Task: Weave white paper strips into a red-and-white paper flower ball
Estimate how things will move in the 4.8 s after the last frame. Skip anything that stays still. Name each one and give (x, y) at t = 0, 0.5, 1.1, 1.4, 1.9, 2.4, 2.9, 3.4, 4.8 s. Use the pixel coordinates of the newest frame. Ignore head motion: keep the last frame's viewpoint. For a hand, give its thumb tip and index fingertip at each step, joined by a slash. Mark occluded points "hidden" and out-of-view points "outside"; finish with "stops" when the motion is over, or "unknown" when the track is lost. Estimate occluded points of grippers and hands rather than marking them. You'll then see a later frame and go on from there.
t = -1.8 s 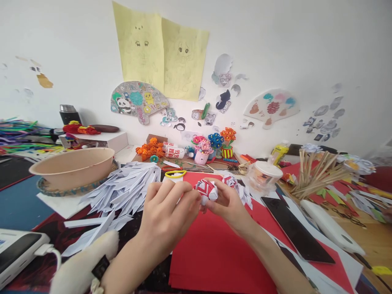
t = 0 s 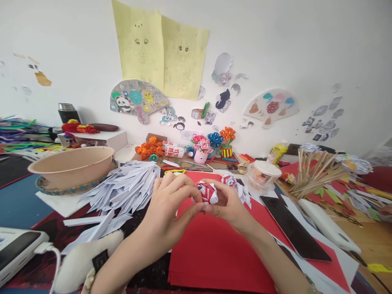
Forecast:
left hand: (201, 200)/(199, 207) (196, 191)/(197, 201) (206, 202)/(198, 209) (207, 200)/(201, 209) (198, 199)/(198, 208) (201, 196)/(199, 205) (200, 198)/(198, 209) (201, 196)/(197, 205) (194, 192)/(198, 193)
right hand: (201, 212)/(197, 188) (205, 204)/(200, 195) (202, 210)/(196, 189) (202, 211)/(196, 190) (200, 211)/(195, 190) (203, 203)/(198, 199) (201, 204)/(198, 201) (199, 204)/(197, 197) (214, 197)/(197, 176)

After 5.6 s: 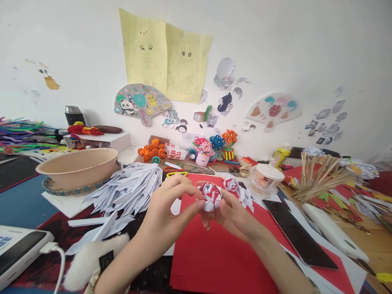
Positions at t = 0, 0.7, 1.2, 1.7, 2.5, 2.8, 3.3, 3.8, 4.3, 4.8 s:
red-and-white paper flower ball: (210, 197) (212, 196) (214, 200) (216, 199) (215, 200) (212, 201) (213, 205) (217, 211) (218, 208) (213, 198)
left hand: (201, 197)/(203, 202) (200, 200)/(205, 202) (205, 211)/(205, 209) (202, 215)/(208, 216) (201, 204)/(206, 211) (207, 207)/(206, 212) (206, 206)/(204, 213) (211, 205)/(205, 216) (211, 204)/(204, 215) (205, 198)/(202, 207)
right hand: (220, 202)/(197, 192) (222, 205)/(202, 189) (219, 216)/(205, 187) (225, 218)/(208, 187) (228, 212)/(204, 187) (224, 211)/(201, 188) (211, 228)/(202, 193) (217, 236)/(202, 193) (211, 225)/(203, 197) (211, 213)/(205, 185)

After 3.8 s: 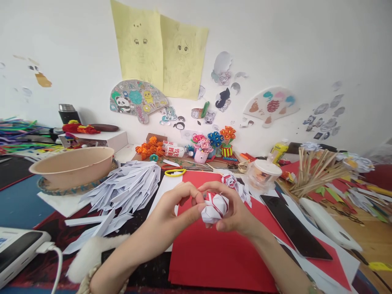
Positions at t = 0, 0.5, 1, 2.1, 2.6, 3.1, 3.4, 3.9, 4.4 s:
red-and-white paper flower ball: (214, 207) (215, 204) (210, 194) (209, 193) (211, 193) (214, 199) (213, 204) (212, 208) (212, 207)
left hand: (207, 202)/(202, 213) (208, 200)/(200, 212) (202, 195)/(199, 204) (197, 200)/(205, 187) (198, 201)/(205, 185) (205, 201)/(207, 207) (208, 211)/(207, 217) (209, 210)/(206, 218) (206, 211)/(203, 217)
right hand: (214, 232)/(199, 190) (208, 222)/(200, 194) (208, 209)/(202, 182) (207, 201)/(201, 174) (217, 195)/(201, 175) (212, 196)/(202, 172) (208, 203)/(199, 175) (206, 210)/(196, 176) (204, 200)/(194, 193)

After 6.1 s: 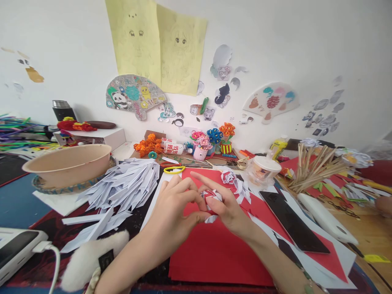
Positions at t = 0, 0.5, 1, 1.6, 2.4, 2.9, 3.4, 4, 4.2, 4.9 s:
red-and-white paper flower ball: (212, 204) (211, 208) (212, 207) (212, 203) (216, 207) (217, 206) (216, 205) (209, 196) stops
left hand: (210, 213)/(203, 215) (209, 217)/(203, 221) (212, 213)/(203, 218) (204, 203)/(203, 206) (206, 210)/(207, 218) (206, 205)/(206, 213) (206, 200)/(203, 209) (195, 197)/(201, 201) (193, 196)/(200, 201) (204, 199)/(203, 209)

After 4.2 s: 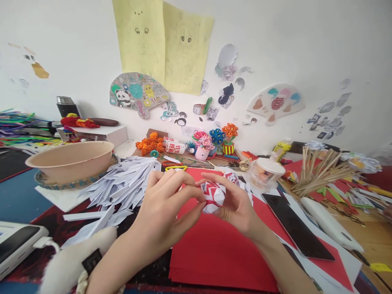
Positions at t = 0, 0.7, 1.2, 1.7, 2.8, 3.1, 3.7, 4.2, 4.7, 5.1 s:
red-and-white paper flower ball: (212, 197) (213, 199) (212, 202) (212, 201) (214, 198) (215, 199) (213, 202) (220, 198) (205, 196) (208, 198)
left hand: (196, 196)/(203, 201) (207, 199)/(206, 209) (212, 208)/(205, 214) (210, 205)/(208, 211) (210, 204)/(208, 212) (209, 205)/(211, 211) (208, 210)/(210, 218) (203, 195)/(206, 196) (205, 199)/(203, 204) (204, 196)/(205, 205)
right hand: (210, 212)/(202, 176) (210, 210)/(203, 170) (210, 212)/(203, 172) (210, 210)/(205, 166) (212, 211)/(207, 164) (212, 212)/(206, 164) (212, 215)/(203, 168) (218, 214)/(211, 165) (212, 206)/(196, 177) (214, 214)/(196, 179)

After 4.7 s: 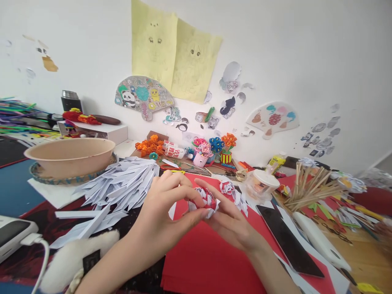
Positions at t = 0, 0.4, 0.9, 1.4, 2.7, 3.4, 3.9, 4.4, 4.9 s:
left hand: (205, 205)/(204, 209) (204, 202)/(205, 210) (195, 206)/(199, 215) (203, 201)/(201, 215) (197, 203)/(202, 207) (197, 203)/(207, 206) (198, 201)/(207, 206) (200, 203)/(206, 208) (204, 205)/(201, 213)
right hand: (211, 212)/(197, 182) (213, 221)/(196, 184) (208, 224)/(192, 187) (206, 225)/(197, 184) (205, 213)/(200, 178) (202, 207)/(205, 176) (207, 209)/(207, 175) (209, 214)/(204, 177) (205, 215)/(199, 180)

